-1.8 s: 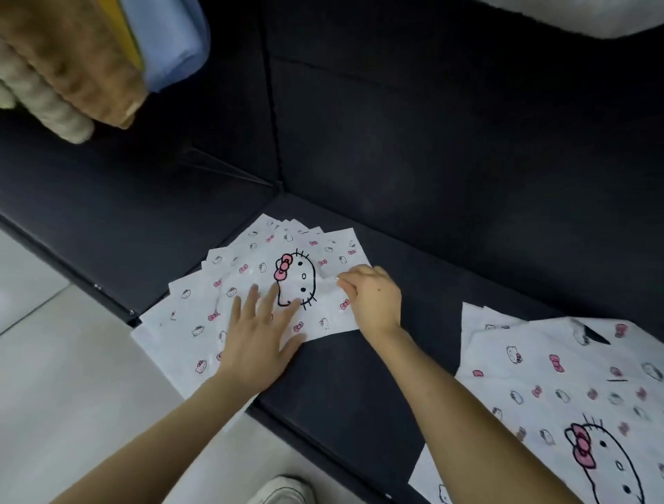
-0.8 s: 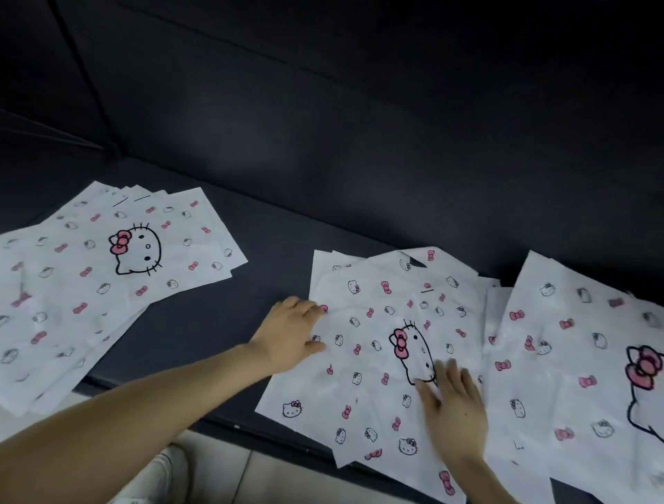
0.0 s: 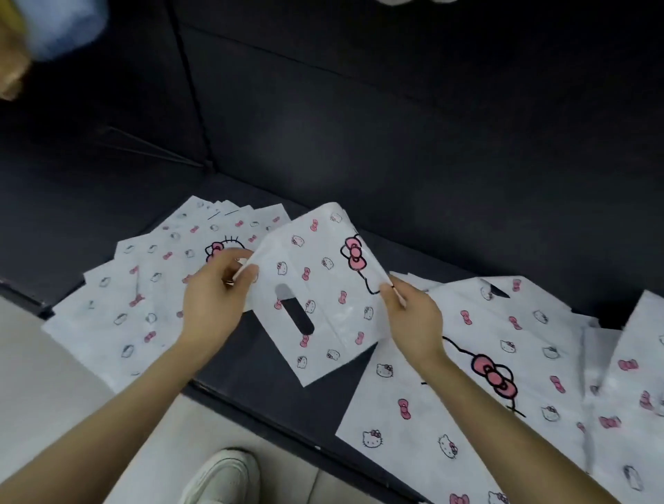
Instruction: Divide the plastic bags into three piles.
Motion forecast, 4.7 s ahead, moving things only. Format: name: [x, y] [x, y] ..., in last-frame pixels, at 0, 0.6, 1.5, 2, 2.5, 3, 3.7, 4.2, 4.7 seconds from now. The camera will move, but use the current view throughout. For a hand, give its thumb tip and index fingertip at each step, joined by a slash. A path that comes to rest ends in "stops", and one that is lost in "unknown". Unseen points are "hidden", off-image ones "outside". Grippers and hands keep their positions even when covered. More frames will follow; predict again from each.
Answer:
small Hello Kitty plastic bag: [324, 286] [207, 270] [400, 307] stops
large Hello Kitty plastic bag: [472, 385] [472, 385] [466, 387] [497, 387] outside outside outside outside outside
left hand: [251, 262]/[254, 254] [156, 258]/[146, 246] [397, 364]/[385, 356] [432, 318]/[437, 325] outside outside outside [458, 386]/[425, 347] [453, 374]/[443, 362]
right hand: [386, 283]/[380, 272] [255, 293]/[261, 271] [511, 432]/[506, 435] [593, 432]/[575, 428] outside outside outside [658, 469]/[645, 450] [529, 435]/[519, 440]

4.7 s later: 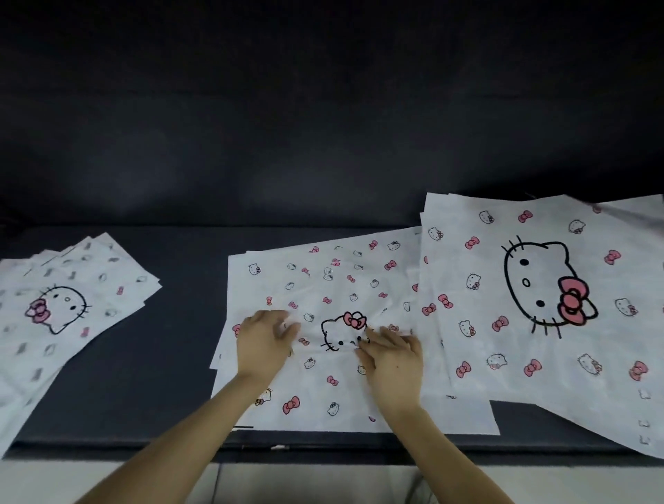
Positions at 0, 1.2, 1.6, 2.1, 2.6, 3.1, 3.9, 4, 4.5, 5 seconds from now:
small Hello Kitty plastic bag: [340, 335] [96, 335] [16, 333] outside outside outside hidden hidden hidden hidden
small Hello Kitty plastic bag: hidden [320, 320] [320, 320] [320, 320] [312, 328] [164, 320] outside outside stops
large Hello Kitty plastic bag: hidden [293, 403] [293, 403] [293, 403] [293, 403] [293, 403] [293, 403] [293, 403] [349, 330] [272, 337]
left hand: [293, 324]/[286, 317] [20, 311]/[26, 294] [5, 324]/outside [81, 325]/[70, 302] [226, 329]/[208, 343] [167, 311]/[166, 306] outside [61, 337]/[62, 321] [165, 328]/[168, 328] [205, 264]/[201, 248]
right hand: [360, 347]/[360, 355] [213, 333]/[225, 298] [206, 317]/[246, 315] [235, 323]/[269, 303] [330, 354]/[342, 371] [228, 320]/[231, 310] [197, 329]/[232, 322] [226, 335]/[260, 321] [271, 326]/[285, 333] [244, 283]/[251, 326]

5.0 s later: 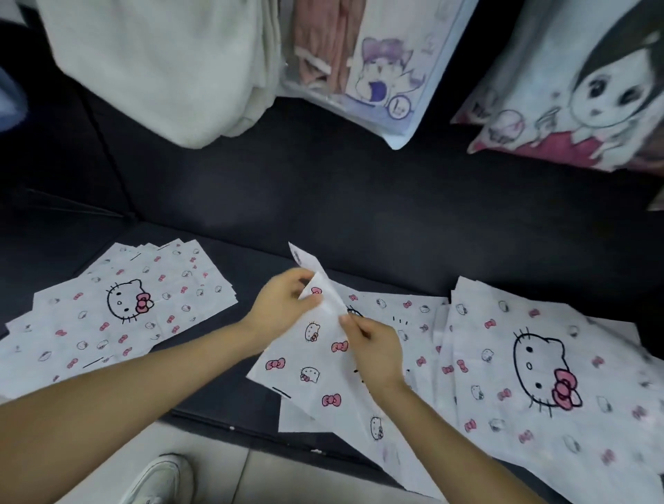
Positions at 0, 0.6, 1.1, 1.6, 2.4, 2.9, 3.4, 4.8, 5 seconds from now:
large Hello Kitty plastic bag: [337, 358] [496, 347] [503, 337] [498, 349] [341, 365] [419, 353] [462, 368] [542, 370] [548, 376]
small Hello Kitty plastic bag: hidden [353, 358] [353, 358] [353, 358] [353, 358] [353, 358] [353, 358] [353, 358] [416, 398]
left hand: [321, 296]/[321, 285] [539, 243]/[541, 235] [481, 212]/[480, 200] [559, 271]/[561, 249] [285, 305]/[295, 293] [365, 289]/[381, 276] [462, 300]/[478, 292] [430, 354]/[418, 345] [409, 393]/[391, 353]
right hand: [342, 315]/[349, 346] [601, 456]/[568, 385] [568, 419]/[565, 401] [508, 425]/[492, 424] [404, 423]/[404, 418] [523, 414]/[520, 397] [487, 412]/[502, 409] [550, 399]/[566, 389] [499, 407]/[505, 395]

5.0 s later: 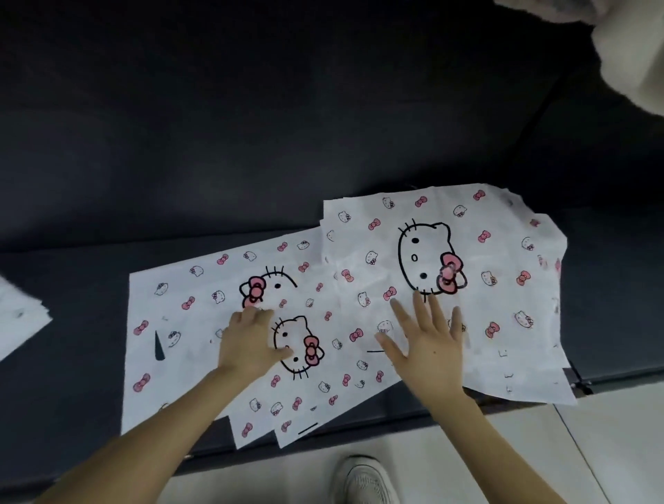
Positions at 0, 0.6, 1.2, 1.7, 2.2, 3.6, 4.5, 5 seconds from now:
small Hello Kitty plastic bag: [296, 348] [233, 357] [155, 351] [81, 385] [81, 385] [141, 353] outside outside
small Hello Kitty plastic bag: [311, 410] [311, 410] [280, 348] [157, 326] outside outside hidden hidden
large Hello Kitty plastic bag: [249, 296] [249, 296] [249, 296] [249, 296] [249, 296] [249, 296] [249, 296] [242, 315]
left hand: [295, 344]/[271, 307] [217, 355]/[209, 325] [109, 350]/[104, 335] [68, 317]/[111, 342] outside outside outside outside
right hand: [378, 325]/[393, 308] [354, 354]/[378, 340] [270, 377]/[272, 389] [119, 333]/[112, 324] outside [140, 372]/[171, 356] outside/[6, 331] [159, 367]/[209, 334]

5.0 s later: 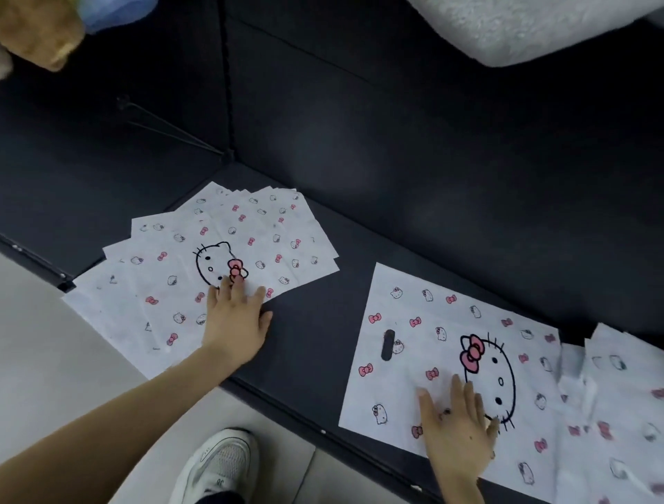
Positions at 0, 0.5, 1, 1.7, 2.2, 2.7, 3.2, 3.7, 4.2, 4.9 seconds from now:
large Hello Kitty plastic bag: [482, 379] [465, 379] [530, 412] outside outside outside outside outside outside outside
left hand: [266, 316]/[256, 297] [374, 320]/[344, 302] [522, 329]/[472, 338] outside outside outside outside outside outside [565, 403]/[540, 384]
right hand: [418, 387]/[449, 377] [461, 393]/[453, 382] [608, 419]/[600, 410] outside outside outside outside outside outside outside

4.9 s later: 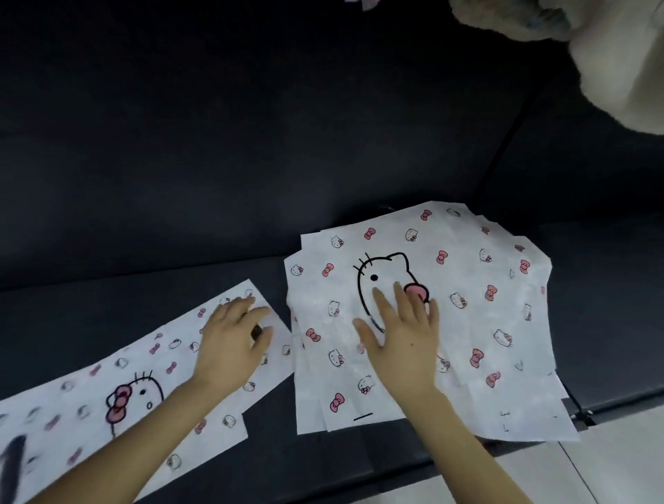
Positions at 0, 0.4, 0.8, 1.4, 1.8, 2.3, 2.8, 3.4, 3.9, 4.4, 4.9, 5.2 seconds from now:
large Hello Kitty plastic bag: [394, 301] [394, 301] [394, 301] [394, 301] [394, 301] [394, 301] [394, 301] [394, 301] [394, 301] [401, 305] [425, 313] [423, 310]
small Hello Kitty plastic bag: [135, 410] [135, 410] [120, 412] outside outside outside outside hidden hidden hidden hidden hidden
small Hello Kitty plastic bag: [228, 333] [228, 333] [210, 348] [28, 381] outside outside outside outside outside hidden hidden hidden
left hand: [269, 330]/[264, 324] [118, 394]/[93, 377] [92, 405]/[85, 410] outside outside outside outside outside [164, 342]/[174, 316] [312, 268]/[283, 260] [354, 274]/[337, 263] [343, 276]/[328, 251]
right hand: [360, 313]/[378, 295] [237, 377]/[270, 350] [250, 375]/[249, 363] [131, 327]/[148, 329] outside outside outside outside [294, 369]/[326, 361] [370, 310]/[389, 304] [402, 326]/[415, 308] [392, 319]/[403, 291]

